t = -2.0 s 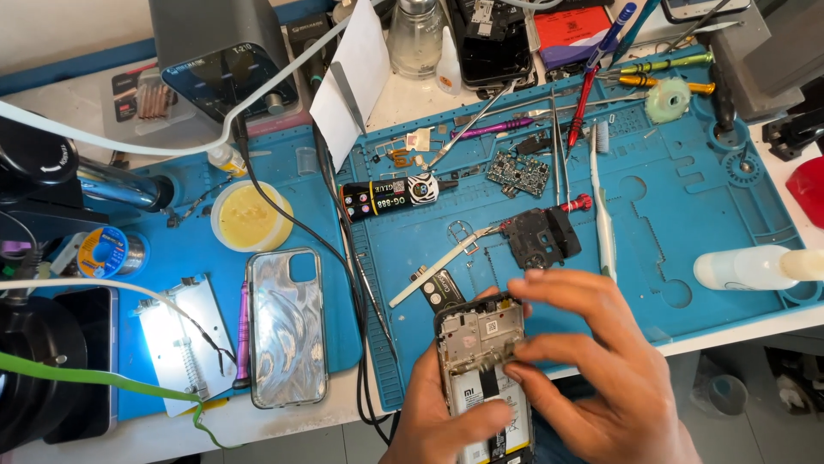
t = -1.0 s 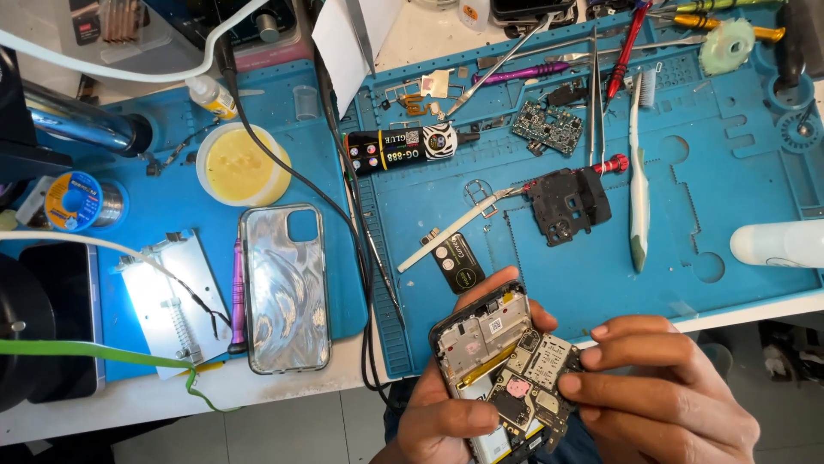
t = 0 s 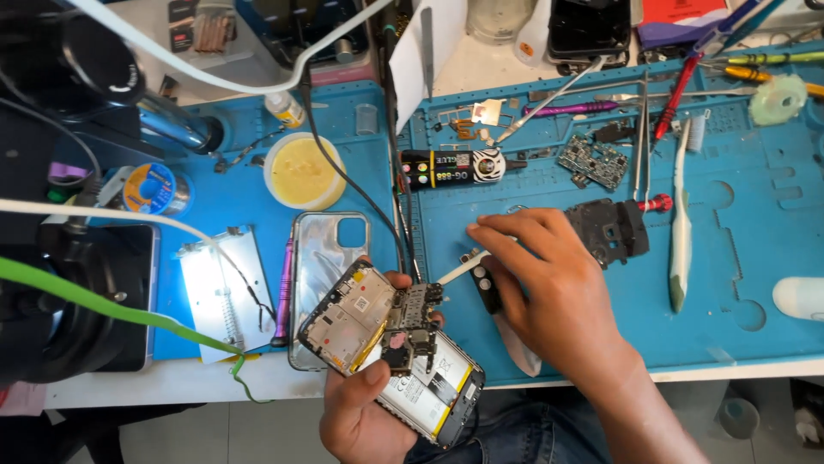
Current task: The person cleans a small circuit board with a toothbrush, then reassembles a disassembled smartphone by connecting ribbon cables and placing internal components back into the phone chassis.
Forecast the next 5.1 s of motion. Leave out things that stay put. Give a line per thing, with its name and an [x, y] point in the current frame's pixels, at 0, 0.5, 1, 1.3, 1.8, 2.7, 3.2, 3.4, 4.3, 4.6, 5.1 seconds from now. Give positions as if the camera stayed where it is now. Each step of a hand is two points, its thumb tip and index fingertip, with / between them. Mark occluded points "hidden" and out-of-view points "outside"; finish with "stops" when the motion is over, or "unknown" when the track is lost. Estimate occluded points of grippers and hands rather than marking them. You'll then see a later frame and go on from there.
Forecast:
opened smartphone chassis with battery: [391, 354] [370, 355] [344, 369] [350, 379] [368, 378] [407, 406] [424, 417] [423, 419] [432, 422] stops
phone motherboard with metal shields: [412, 329] [398, 328] [398, 342] [413, 350] [429, 352] [467, 357] [480, 363] [473, 366] [488, 370] [487, 368] [489, 376]
tiny camera module with flex connector: hidden [458, 260] [461, 264] [463, 267] [467, 272] [526, 364] [533, 362] [531, 358] [529, 371] [528, 370] [520, 376]
left hand: [374, 363]/[368, 274] [361, 364]/[355, 271] [398, 390]/[330, 292] [415, 406]/[331, 302] [428, 410]/[348, 304] [479, 400]/[375, 335] [500, 404]/[391, 362] [494, 403]/[384, 374] [501, 407]/[402, 397] [494, 405]/[396, 394] [504, 415]/[407, 411]
right hand: [492, 253]/[477, 231] [471, 262]/[459, 243] [458, 265]/[464, 258] [457, 268]/[462, 256] [477, 264]/[468, 251] [552, 371]/[546, 370] [551, 383]/[545, 368] [542, 376]/[539, 364] [541, 380]/[549, 365] [535, 377]/[548, 370] [527, 376]/[539, 348]

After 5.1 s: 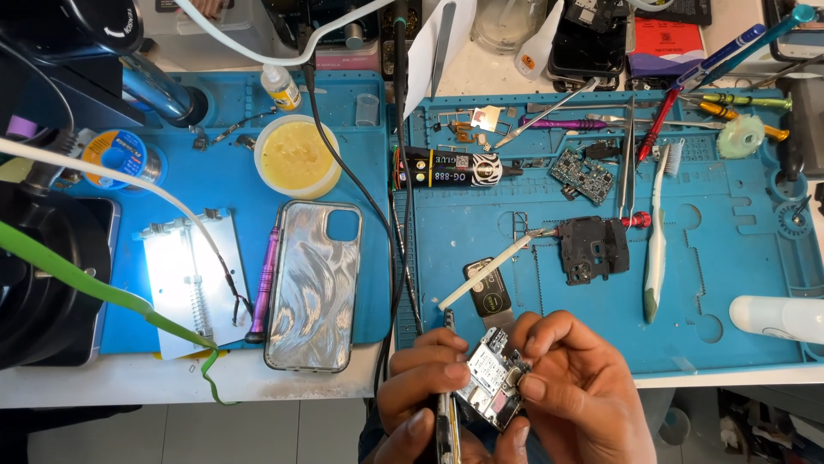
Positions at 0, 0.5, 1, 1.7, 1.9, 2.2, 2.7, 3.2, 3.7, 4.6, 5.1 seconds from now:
opened smartphone chassis with battery: [448, 420] [462, 417] [478, 416] [473, 414] [469, 412] [466, 415] [513, 418] [547, 391] [550, 398] [548, 393] [589, 399]
phone motherboard with metal shields: [494, 378] [501, 374] [514, 372] [523, 377] [518, 375] [517, 373] [553, 375] [610, 382] [553, 348] [546, 333] [586, 338]
tiny camera module with flex connector: [518, 379] [519, 373] [531, 371] [535, 370] [537, 370] [539, 370] [566, 366] hidden hidden hidden hidden
left hand: [516, 417]/[425, 410] [523, 413]/[446, 416] [533, 414]/[475, 424] [546, 430]/[503, 418] [536, 425]/[486, 440] [533, 429]/[465, 421] [574, 435]/[508, 414] [607, 446]/[524, 303] [500, 348]/[543, 311] [553, 358]/[567, 336] [593, 360]/[598, 338]
right hand: [525, 379]/[537, 352] [529, 374]/[533, 349] [535, 373]/[547, 347] [542, 369]/[557, 348] [541, 371]/[557, 344] [553, 370]/[555, 334] [578, 373]/[583, 328] [720, 391]/[689, 350] [618, 341]/[635, 324] [591, 334]/[599, 310] [651, 368]/[650, 324]

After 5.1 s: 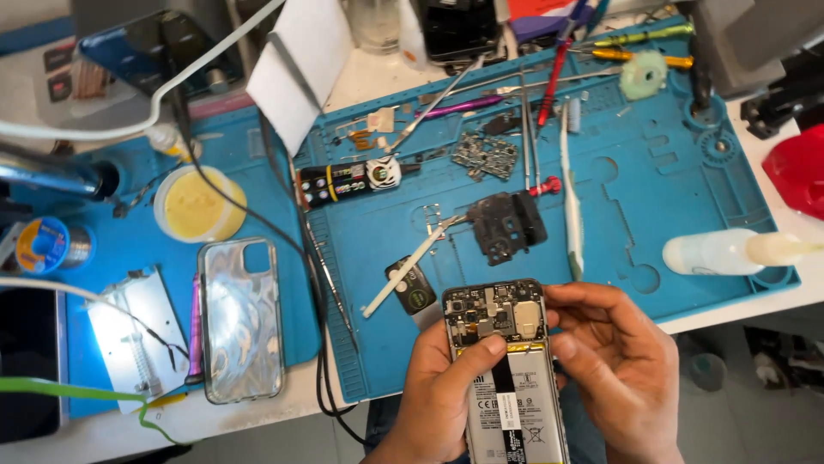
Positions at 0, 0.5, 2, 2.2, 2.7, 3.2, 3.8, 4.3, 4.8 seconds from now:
opened smartphone chassis with battery: [503, 376] [534, 377] [497, 377] [495, 375] [490, 367] [487, 374] [495, 376] stops
phone motherboard with metal shields: [494, 316] [524, 321] [487, 328] [485, 328] [485, 335] [481, 342] [494, 365] [492, 365] [496, 374]
left hand: [499, 338]/[511, 313] [534, 346]/[535, 321] [508, 347]/[489, 314] [507, 346]/[486, 315] [505, 349]/[486, 318] [504, 357]/[486, 325] [515, 378]/[498, 341] [520, 372]/[501, 342] [521, 368]/[501, 346]
right hand: [554, 335]/[557, 289] [556, 343]/[571, 277] [548, 349]/[555, 324] [535, 345]/[540, 329] [537, 336]/[536, 337] [530, 348]/[540, 341] [541, 352]/[546, 347] stops

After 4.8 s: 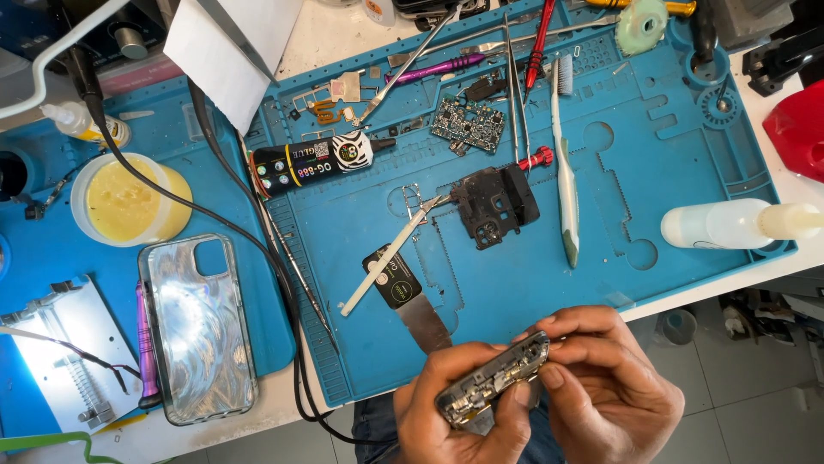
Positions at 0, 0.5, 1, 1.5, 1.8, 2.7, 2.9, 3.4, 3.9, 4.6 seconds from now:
opened smartphone chassis with battery: [496, 387] [508, 390] [508, 391] [505, 391] [487, 380] [489, 389] [494, 394] [489, 389] [492, 390] [519, 412]
phone motherboard with metal shields: [494, 382] [508, 391] [509, 393] [506, 392] [484, 363] [486, 379] [491, 382] [481, 353] [483, 351] [513, 356]
left hand: [524, 378]/[499, 350] [530, 378]/[514, 357] [524, 375]/[512, 356] [520, 383]/[506, 349] [512, 376]/[494, 342] [518, 383]/[499, 354] [523, 388]/[509, 361] [518, 380]/[497, 337] [514, 365]/[501, 337] [499, 389]/[509, 333]
right hand: [547, 357]/[546, 347] [548, 362]/[547, 357] [545, 357]/[544, 356] [538, 356]/[542, 360] [539, 355]/[543, 344] [537, 366]/[540, 355] [543, 372]/[548, 362] [540, 356]/[544, 346] [541, 355]/[545, 345] [543, 355]/[556, 326]

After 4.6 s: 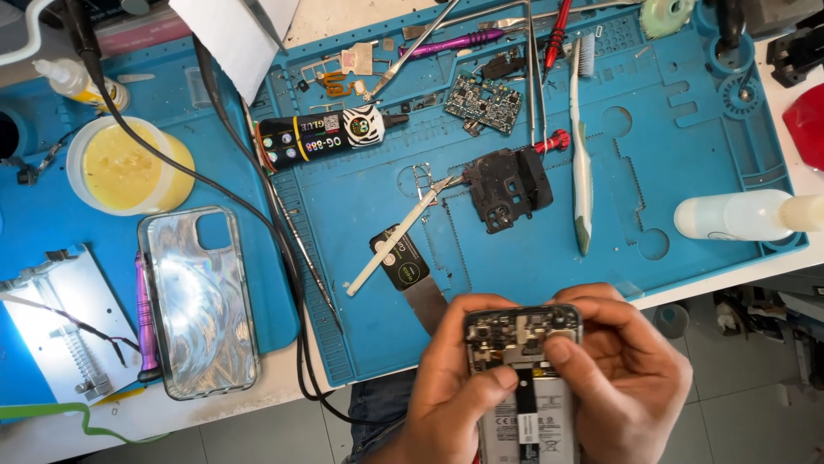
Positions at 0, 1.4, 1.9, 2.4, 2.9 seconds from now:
opened smartphone chassis with battery: [525, 393] [534, 381] [531, 382] [528, 380] [526, 375]
phone motherboard with metal shields: [521, 338] [537, 326] [537, 330] [534, 328] [528, 323]
left hand: [508, 370]/[518, 314] [499, 333]/[531, 300] [501, 336]/[537, 296] [499, 335]/[532, 302] [519, 333]/[532, 309]
right hand: [551, 338]/[565, 309] [564, 337]/[597, 301] [591, 341]/[599, 319] [579, 332]/[613, 301] [563, 333]/[605, 297]

